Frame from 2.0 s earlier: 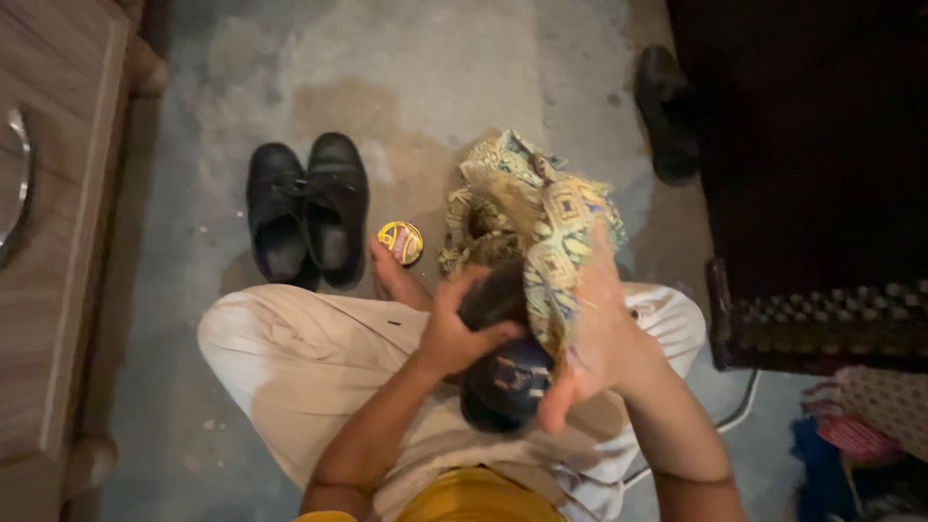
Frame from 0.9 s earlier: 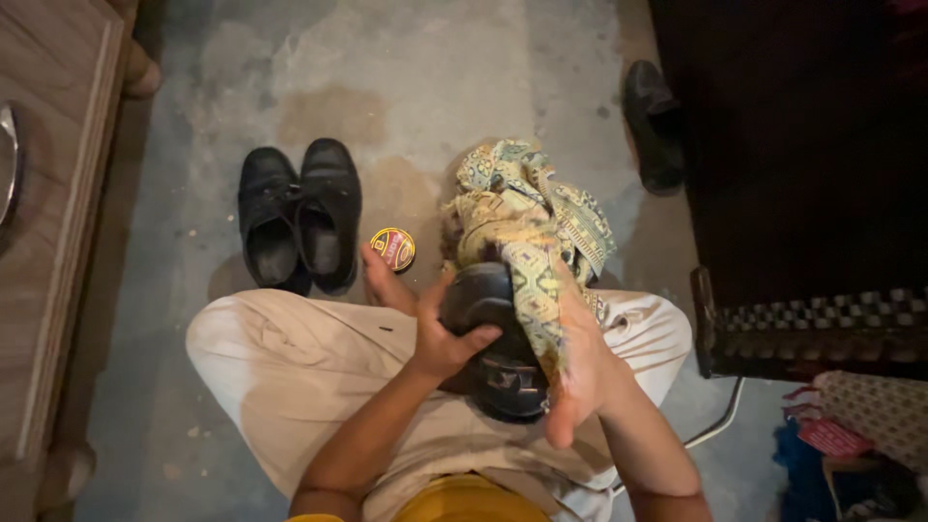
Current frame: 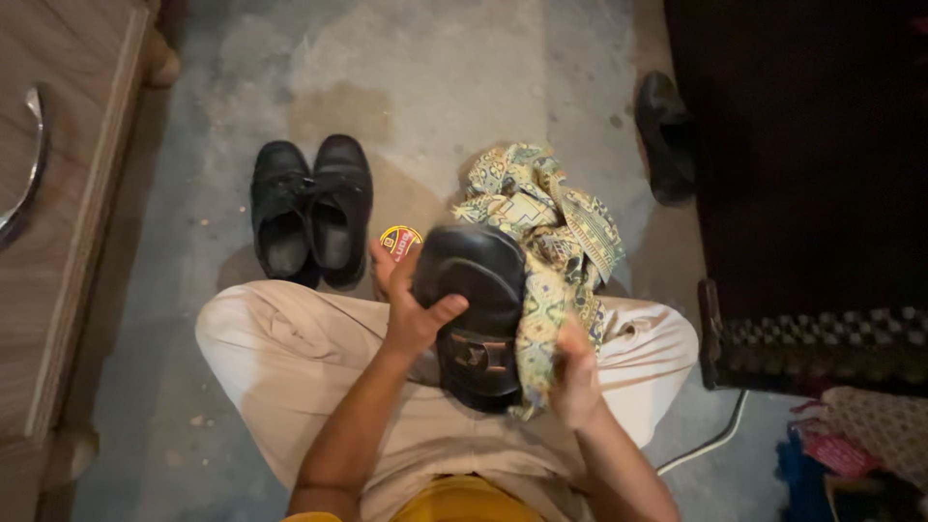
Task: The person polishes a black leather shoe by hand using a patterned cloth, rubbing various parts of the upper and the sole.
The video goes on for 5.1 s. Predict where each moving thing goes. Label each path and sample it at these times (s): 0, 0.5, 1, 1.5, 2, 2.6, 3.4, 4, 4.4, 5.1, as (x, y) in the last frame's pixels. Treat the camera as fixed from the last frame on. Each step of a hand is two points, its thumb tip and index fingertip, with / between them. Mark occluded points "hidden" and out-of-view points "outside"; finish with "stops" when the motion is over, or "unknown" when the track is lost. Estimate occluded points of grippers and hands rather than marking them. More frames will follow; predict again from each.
black leather loafer with metal buckle: (476, 313) (493, 347) (494, 343) (495, 352) (500, 355) (495, 351) (493, 354) (495, 358) (496, 360) (486, 349)
yellow-green patterned cloth: (542, 254) (534, 231) (535, 230) (532, 234) (531, 230) stops
left hand: (468, 296)/(442, 239) (483, 336)/(483, 267) (482, 328)/(465, 273) (493, 339)/(481, 290) (502, 341)/(491, 286) (502, 338)/(495, 278) (492, 349)/(488, 293) (491, 341)/(493, 284) (492, 343)/(492, 279) (491, 344)/(483, 291)
right hand: (594, 366)/(504, 323) (546, 288)/(556, 271) (555, 304)/(579, 300) (555, 300)/(570, 289) (569, 295)/(570, 286) (564, 293)/(569, 290) (563, 308)/(571, 299) (568, 310)/(572, 297) (560, 301)/(570, 287) (559, 320)/(554, 289)

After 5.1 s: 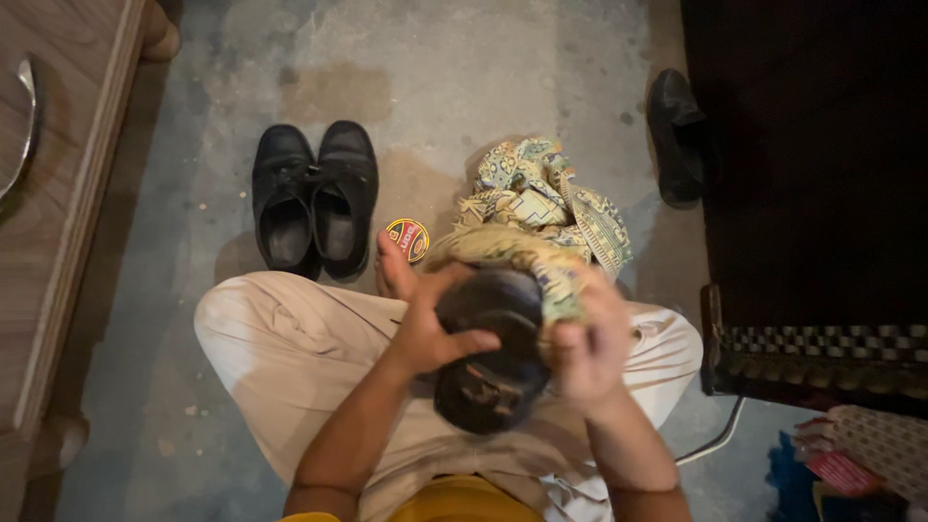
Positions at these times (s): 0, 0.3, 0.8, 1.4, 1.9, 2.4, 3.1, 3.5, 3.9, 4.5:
black leather loafer with metal buckle: (490, 348) (473, 335) (456, 327) (445, 319) (471, 334) (482, 339) (476, 340) (469, 319) (458, 316) (467, 316)
yellow-green patterned cloth: (538, 232) (544, 251) (547, 251) (548, 253) (551, 237) (553, 247) (552, 249) stops
left hand: (495, 344)/(489, 288) (478, 321)/(453, 261) (450, 328)/(435, 264) (433, 323)/(416, 262) (468, 345)/(444, 267) (495, 359)/(474, 293) (482, 359)/(464, 288) (459, 341)/(441, 272) (452, 342)/(433, 273) (461, 336)/(437, 265)
right hand: (572, 325)/(566, 291) (514, 376)/(497, 307) (509, 385)/(480, 306) (462, 452)/(466, 316) (497, 460)/(493, 310) (514, 484)/(510, 341) (510, 493)/(538, 351) (497, 458)/(497, 320) (486, 463)/(484, 331) (505, 450)/(536, 299)

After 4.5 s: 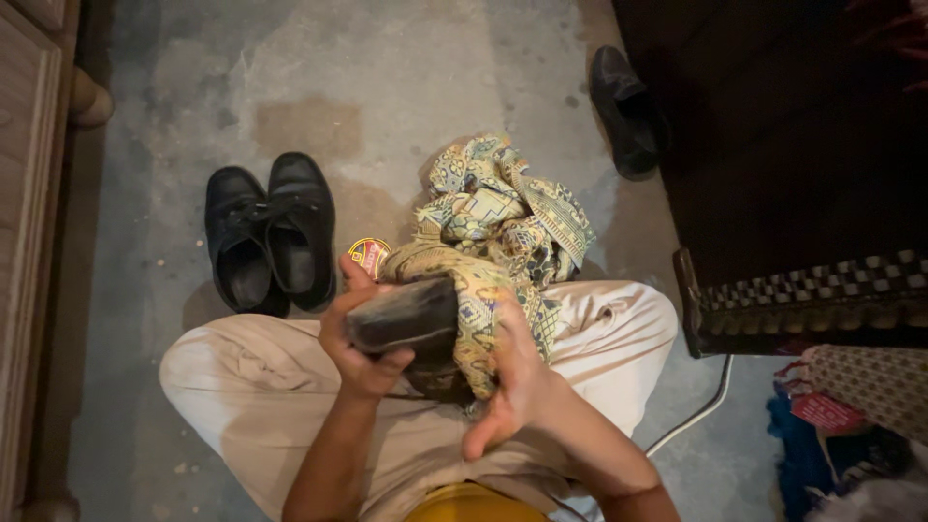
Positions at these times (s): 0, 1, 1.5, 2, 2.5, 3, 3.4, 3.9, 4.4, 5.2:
black leather loafer with metal buckle: (415, 328) (416, 357) (418, 344) (378, 342) (387, 338) (443, 367) (383, 313) (414, 336) (421, 380) (442, 328)
yellow-green patterned cloth: (497, 249) (499, 254) (500, 251) (505, 259) (501, 261) (495, 247) (493, 247) (476, 238) (473, 242) (475, 233)
left hand: (408, 349)/(381, 281) (410, 329)/(386, 312) (417, 318)/(387, 305) (285, 336)/(315, 293) (367, 350)/(356, 281) (408, 359)/(384, 275) (327, 296)/(311, 253) (424, 322)/(373, 269) (431, 305)/(390, 270) (460, 326)/(417, 285)
right hand: (471, 456)/(482, 300) (517, 507)/(504, 335) (530, 505)/(502, 324) (483, 482)/(485, 350) (473, 493)/(441, 322) (504, 492)/(480, 343) (467, 486)/(447, 335) (452, 473)/(433, 292) (426, 445)/(420, 310) (499, 291)/(492, 257)

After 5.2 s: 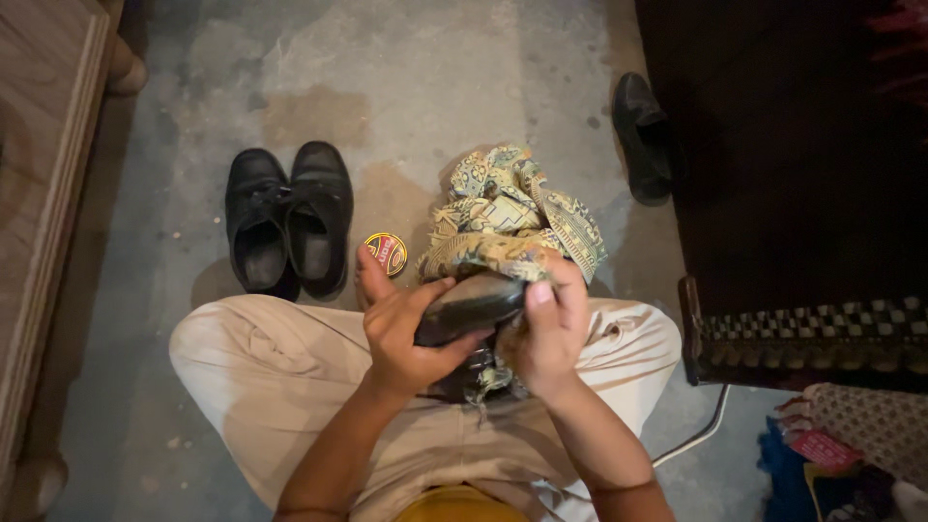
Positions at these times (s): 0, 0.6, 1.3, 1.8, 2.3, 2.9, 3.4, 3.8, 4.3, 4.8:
black leather loafer with metal buckle: (467, 326) (460, 315) (474, 321) (478, 333) (431, 344) (439, 353) (400, 318) (430, 334) (468, 325) (501, 330)
left hand: (483, 326)/(446, 282) (480, 315)/(440, 274) (484, 321)/(450, 280) (484, 331)/(456, 289) (430, 353)/(392, 288) (419, 361)/(386, 292) (360, 308)/(335, 261) (407, 349)/(372, 286) (462, 322)/(411, 272) (501, 323)/(473, 259)
right hand: (530, 295)/(523, 262) (522, 293)/(518, 258) (538, 278)/(538, 254) (552, 284)/(553, 260) (513, 340)/(499, 284) (521, 462)/(504, 301) (518, 455)/(471, 298) (513, 488)/(512, 329) (549, 383)/(511, 256) (580, 425)/(589, 249)

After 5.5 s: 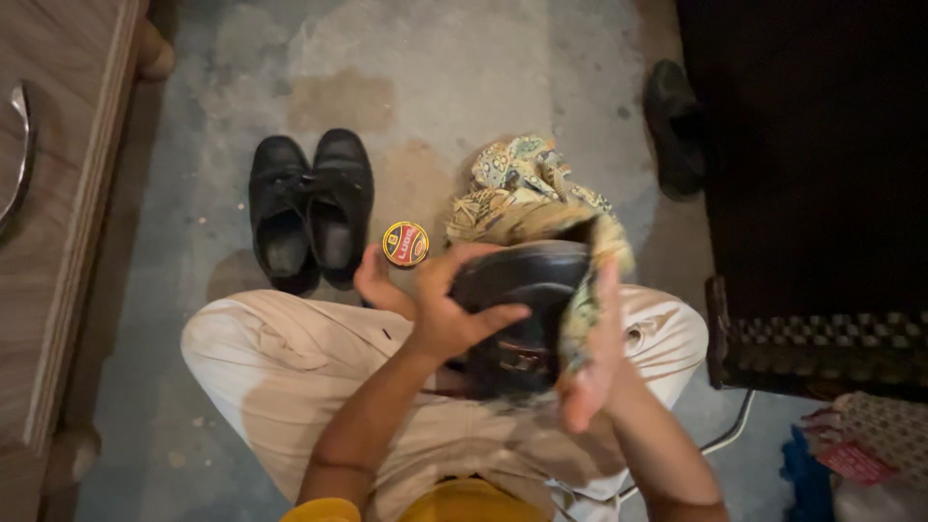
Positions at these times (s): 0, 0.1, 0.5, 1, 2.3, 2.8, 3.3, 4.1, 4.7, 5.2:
black leather loafer with metal buckle: (518, 316) (480, 295) (511, 321) (504, 299) (484, 292) (496, 326) (458, 311) (485, 324) (479, 331) (472, 321)
yellow-green patterned cloth: (548, 229) (552, 230) (545, 235) (549, 236) (536, 232) (539, 234) (539, 250) (535, 241) (527, 245) (524, 243)
left hand: (519, 311)/(490, 253) (478, 299)/(443, 241) (534, 311)/(516, 261) (515, 297)/(488, 251) (495, 298)/(456, 253) (500, 306)/(468, 251) (445, 289)/(424, 235) (469, 319)/(448, 257) (469, 332)/(447, 270) (457, 323)/(431, 263)
right hand: (584, 431)/(600, 268) (531, 436)/(558, 290) (537, 450)/(569, 292) (497, 418)/(540, 286) (499, 394)/(531, 294) (540, 445)/(567, 295) (502, 482)/(527, 341) (542, 473)/(576, 302) (591, 478)/(598, 273) (557, 468)/(567, 271)

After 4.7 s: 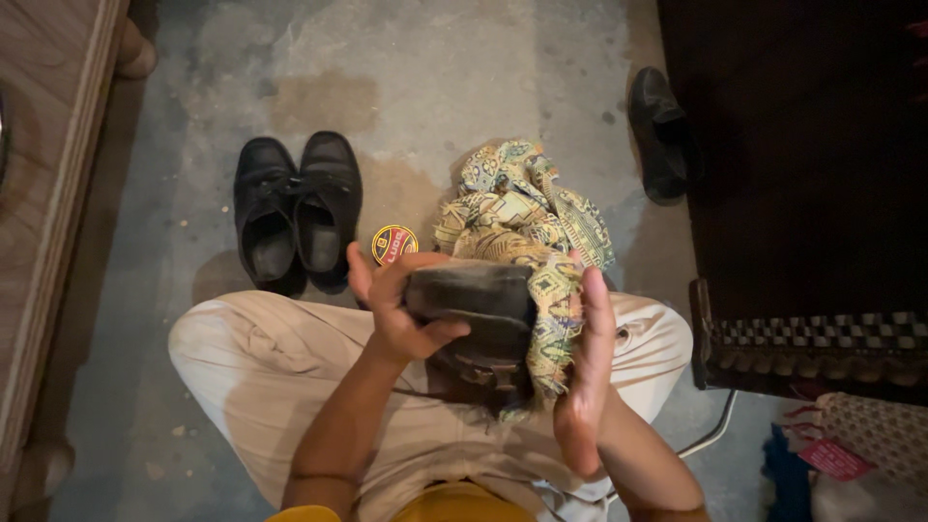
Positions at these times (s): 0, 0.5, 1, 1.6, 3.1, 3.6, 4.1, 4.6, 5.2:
black leather loafer with metal buckle: (477, 328) (469, 318) (474, 331) (461, 314) (465, 328) (477, 329) (460, 321) (427, 299) (452, 317)
left hand: (468, 329)/(444, 266) (455, 320)/(428, 259) (454, 332)/(433, 266) (444, 320)/(413, 260) (435, 322)/(379, 248) (469, 319)/(433, 256) (450, 315)/(407, 247) (366, 271)/(383, 224) (403, 273)/(405, 240)
right hand: (594, 475)/(599, 271) (560, 466)/(568, 269) (591, 486)/(568, 280) (545, 458)/(553, 273) (570, 484)/(553, 280) (563, 490)/(559, 263) (557, 448)/(549, 268) (529, 473)/(528, 315) (523, 508)/(521, 325)

